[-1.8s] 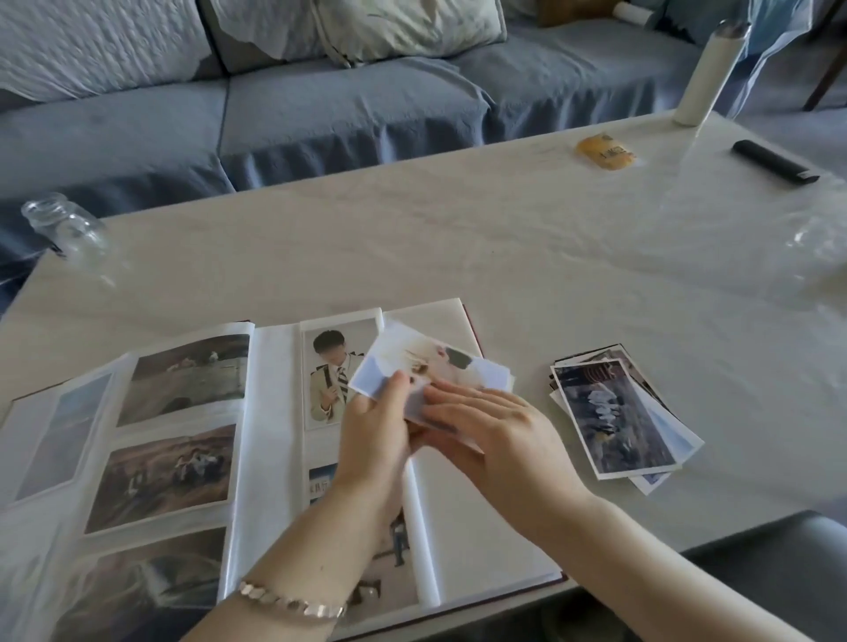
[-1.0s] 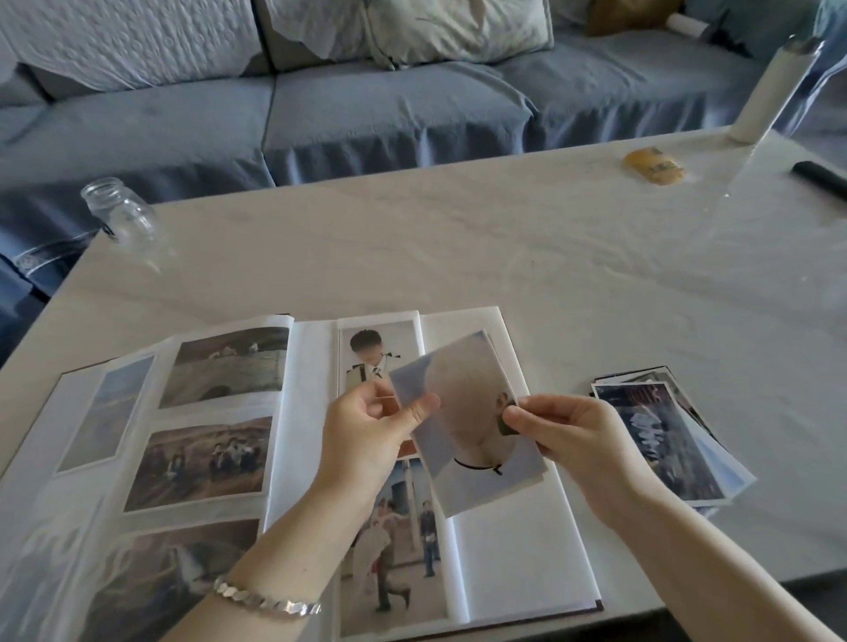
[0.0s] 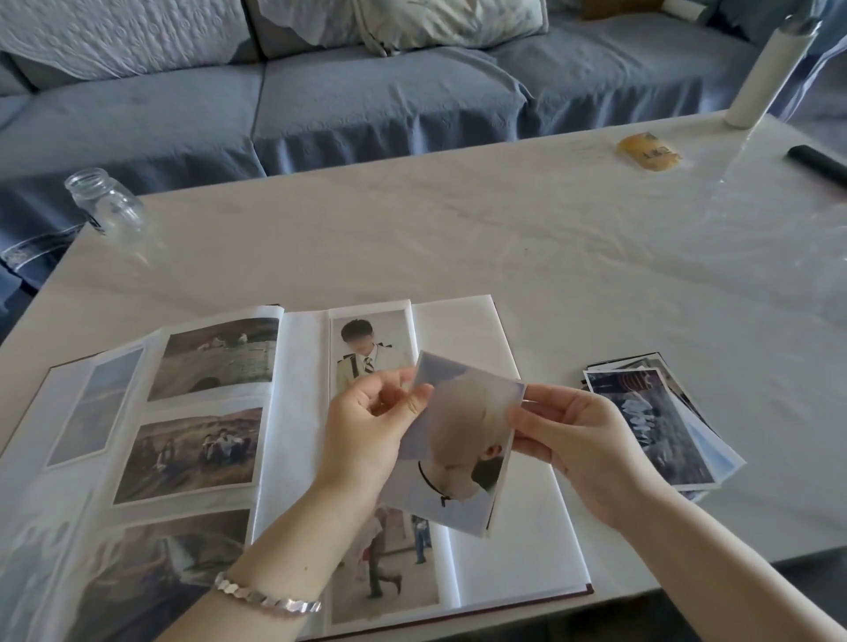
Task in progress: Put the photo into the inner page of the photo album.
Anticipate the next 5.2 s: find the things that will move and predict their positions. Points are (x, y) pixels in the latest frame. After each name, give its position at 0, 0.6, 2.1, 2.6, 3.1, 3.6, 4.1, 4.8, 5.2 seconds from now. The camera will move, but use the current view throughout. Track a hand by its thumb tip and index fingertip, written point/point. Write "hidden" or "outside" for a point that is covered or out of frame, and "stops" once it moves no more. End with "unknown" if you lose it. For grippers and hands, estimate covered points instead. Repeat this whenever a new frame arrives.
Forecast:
portrait photo of a blond person: (453, 442) (452, 411) (368, 377) (402, 378) (392, 364) (396, 348) (405, 350) (442, 354) (464, 351)
left hand: (433, 380)/(422, 367) (413, 378)/(419, 380) (329, 331)/(325, 337) (371, 334)/(366, 357) (361, 314)/(355, 328) (366, 301)/(361, 320) (378, 336)/(374, 345) (407, 353)/(403, 343) (430, 348)/(427, 338)
right hand: (507, 413)/(493, 395) (510, 444)/(484, 430) (439, 381)/(454, 331) (441, 364)/(453, 314) (441, 364)/(454, 316) (441, 358)/(454, 316) (474, 358)/(469, 333) (497, 384)/(498, 345) (488, 378)/(498, 344)

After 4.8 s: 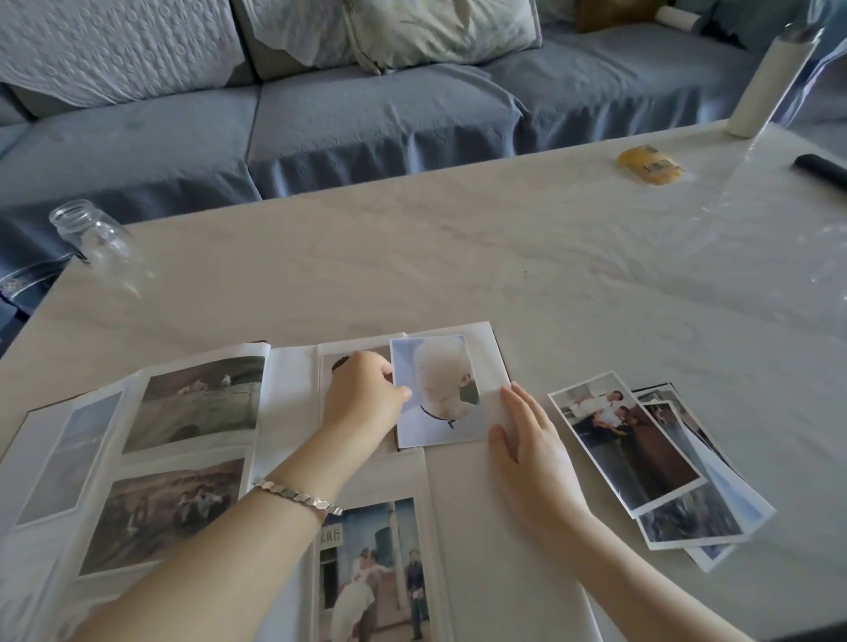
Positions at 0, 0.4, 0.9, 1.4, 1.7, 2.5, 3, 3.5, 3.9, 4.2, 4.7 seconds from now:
portrait photo of a blond person: (438, 390) (462, 388) (465, 387) (468, 391) (468, 391) hidden hidden hidden hidden hidden hidden
photo of three people: (626, 442) (626, 442) (626, 442) (626, 442) (626, 435) (490, 428) (421, 446) (443, 364) (433, 377) (360, 386) (349, 385)
left hand: (401, 390)/(396, 380) (425, 385)/(422, 375) (440, 393)/(421, 354) (381, 409)/(362, 370) (349, 430)/(313, 393) (435, 392)/(456, 402) (367, 403)/(371, 379) (363, 449)/(341, 422) (363, 444)/(339, 412) (365, 445)/(339, 406) (321, 442)/(280, 411)
right hand: (498, 423)/(498, 380) (488, 418)/(498, 378) (489, 421)/(500, 377) (486, 431)/(471, 405) (553, 435)/(558, 389) (513, 462)/(470, 416) (470, 446)/(465, 447) (490, 362)/(491, 388) (471, 377)/(470, 378) (394, 381)/(400, 383) (405, 380)/(402, 379)

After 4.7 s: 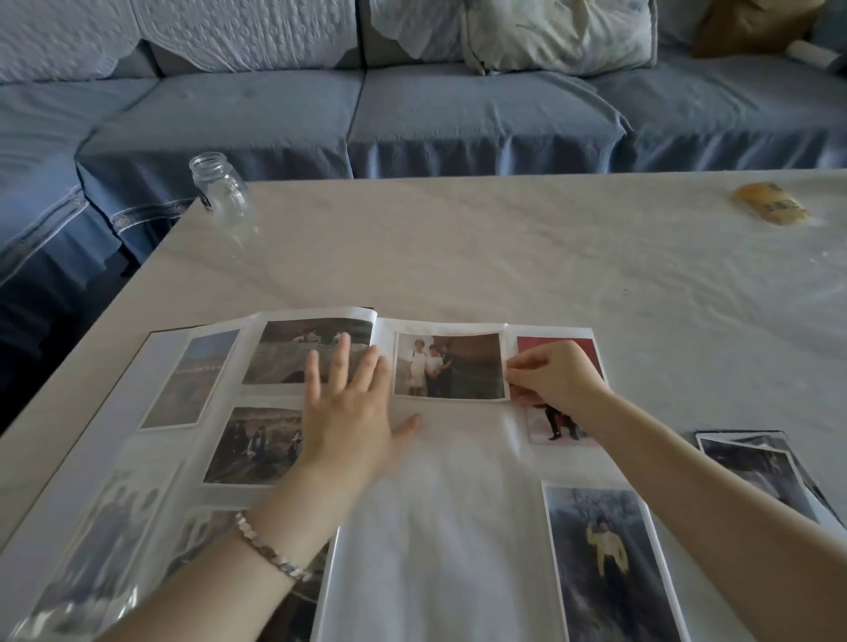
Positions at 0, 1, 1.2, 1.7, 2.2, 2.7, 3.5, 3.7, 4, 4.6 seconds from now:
photo of three people: (450, 365) (432, 367) stops
dark outdoor group photo: (760, 479) (760, 479) (760, 479) (777, 498) (788, 500) (610, 475) (603, 469) (572, 496) (548, 480) (460, 474)
left hand: (421, 413)/(377, 377) (423, 413)/(388, 352) (420, 404)/(397, 375) (514, 402)/(509, 365) (506, 428)/(502, 388) (514, 430)/(533, 417) (441, 471)/(403, 450) (435, 480)/(407, 442) (422, 458)/(416, 435) (370, 390)/(397, 371)
right hand: (502, 371)/(500, 371) (491, 364)/(502, 351) (506, 367)/(513, 341) (693, 474)/(715, 448) (739, 486)/(735, 489) (565, 511)/(558, 441) (619, 481)/(621, 485) (587, 493)/(595, 496) (572, 470)/(572, 475) (524, 446)/(516, 445)

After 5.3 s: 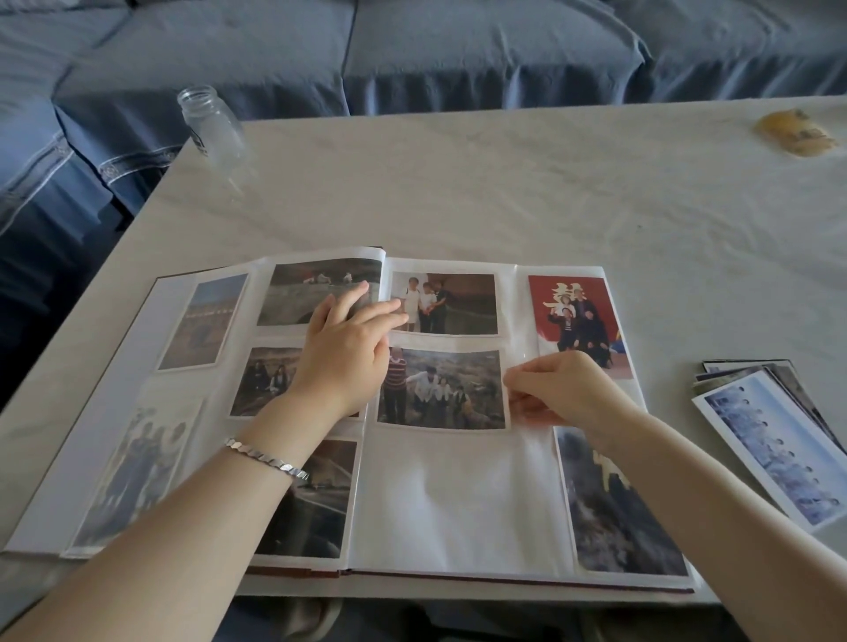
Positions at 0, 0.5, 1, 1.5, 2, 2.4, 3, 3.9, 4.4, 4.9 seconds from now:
light blue group photo: (777, 447) (777, 447) (777, 447) (776, 433) (703, 361) (561, 393) (646, 419) (575, 512) (511, 505) (466, 509)
left hand: (380, 326)/(408, 310) (381, 324)/(408, 309) (388, 323)/(410, 303) (527, 382)/(514, 340) (543, 357)/(557, 372) (499, 374)/(502, 357) (427, 407)/(431, 386) (428, 408)/(434, 386) (422, 395)/(440, 378) (403, 393)/(433, 377)
right hand: (498, 370)/(499, 383) (496, 379)/(508, 380) (502, 373)/(515, 364) (679, 418)/(703, 383) (741, 407)/(714, 361) (604, 410)/(622, 338) (682, 435)/(698, 400) (605, 511)/(605, 480) (566, 472)/(549, 465) (523, 478)/(516, 482)

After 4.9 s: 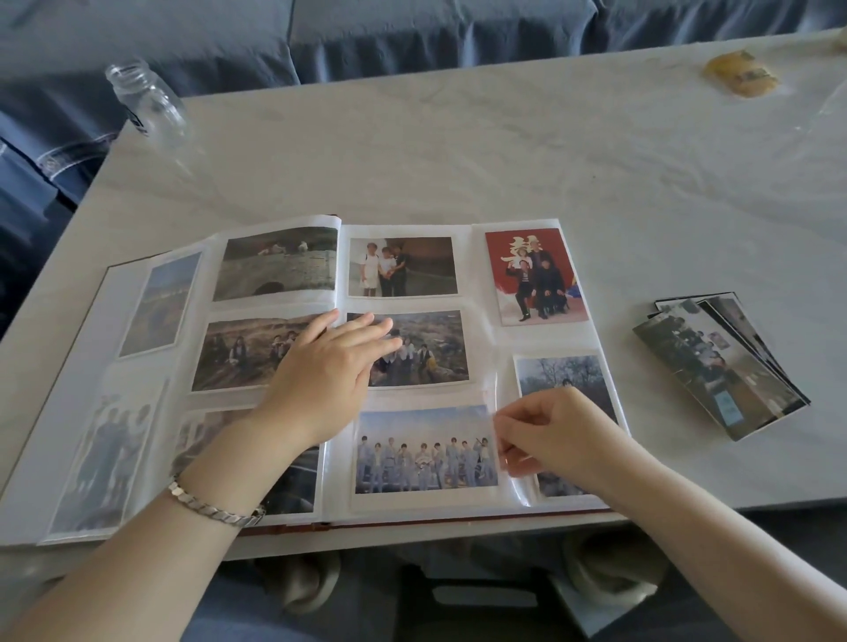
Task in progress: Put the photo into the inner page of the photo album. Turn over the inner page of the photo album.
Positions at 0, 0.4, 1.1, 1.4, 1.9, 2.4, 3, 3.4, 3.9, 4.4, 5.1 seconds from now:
light blue group photo: (426, 451) (403, 447) (403, 448) (422, 434) (422, 434) (422, 434) hidden hidden hidden hidden hidden
indoor group photo: (720, 369) (720, 369) (720, 369) (720, 369) (707, 340) (719, 296) (497, 225) (448, 168) (510, 180) (259, 273) (196, 287)
photo album inner page: (466, 357) (466, 357) (466, 357) (466, 357) (466, 357) (474, 351) (304, 315) (298, 306) (398, 304) (191, 377) (106, 383)
left hand: (365, 355)/(396, 338) (362, 355)/(395, 338) (383, 360)/(400, 330) (452, 383)/(426, 318) (548, 333)/(533, 300) (613, 319)/(542, 259) (334, 263)/(279, 254) (365, 237)/(335, 257) (372, 235)/(367, 274) (111, 337)/(82, 356) (160, 250)/(173, 267)
right hand: (485, 423)/(480, 428) (466, 423)/(479, 425) (463, 426)/(484, 392) (534, 400)/(536, 377) (677, 366)/(681, 355) (761, 329)/(735, 313) (533, 272)/(514, 260) (508, 209)/(487, 190) (571, 239)/(552, 198) (353, 266)/(335, 254) (293, 292)/(244, 266)

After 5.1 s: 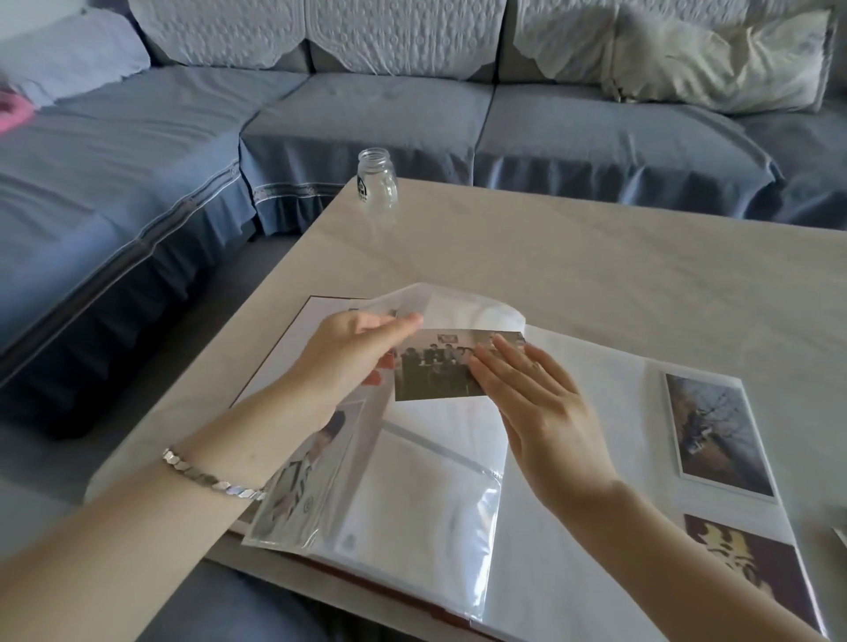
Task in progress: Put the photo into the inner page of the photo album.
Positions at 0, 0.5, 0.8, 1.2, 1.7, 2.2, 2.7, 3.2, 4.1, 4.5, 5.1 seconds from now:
indoor group photo: (454, 364) (379, 315) (354, 322) (355, 322) (369, 331) (442, 335) (449, 329) (462, 319) (472, 323) stops
photo album inner page: (384, 443) (384, 443) (384, 443) (384, 443) (384, 443) (384, 443) (384, 443) (384, 403) (390, 409) stops
left hand: (419, 319)/(403, 329) (334, 299)/(341, 297) (311, 309)/(315, 318) (310, 311)/(307, 313) (334, 318)/(336, 318) (415, 305)/(420, 316) (419, 320)/(396, 309) (422, 303)/(412, 297) (420, 317)/(410, 285) (423, 309)/(418, 278) (422, 309)/(416, 280)
right hand: (502, 383)/(475, 351) (457, 446)/(462, 373) (436, 436)/(440, 369) (435, 436)/(439, 370) (434, 435)/(438, 370) (433, 434)/(437, 370) (440, 431)/(442, 367) (442, 433)/(444, 364) stops

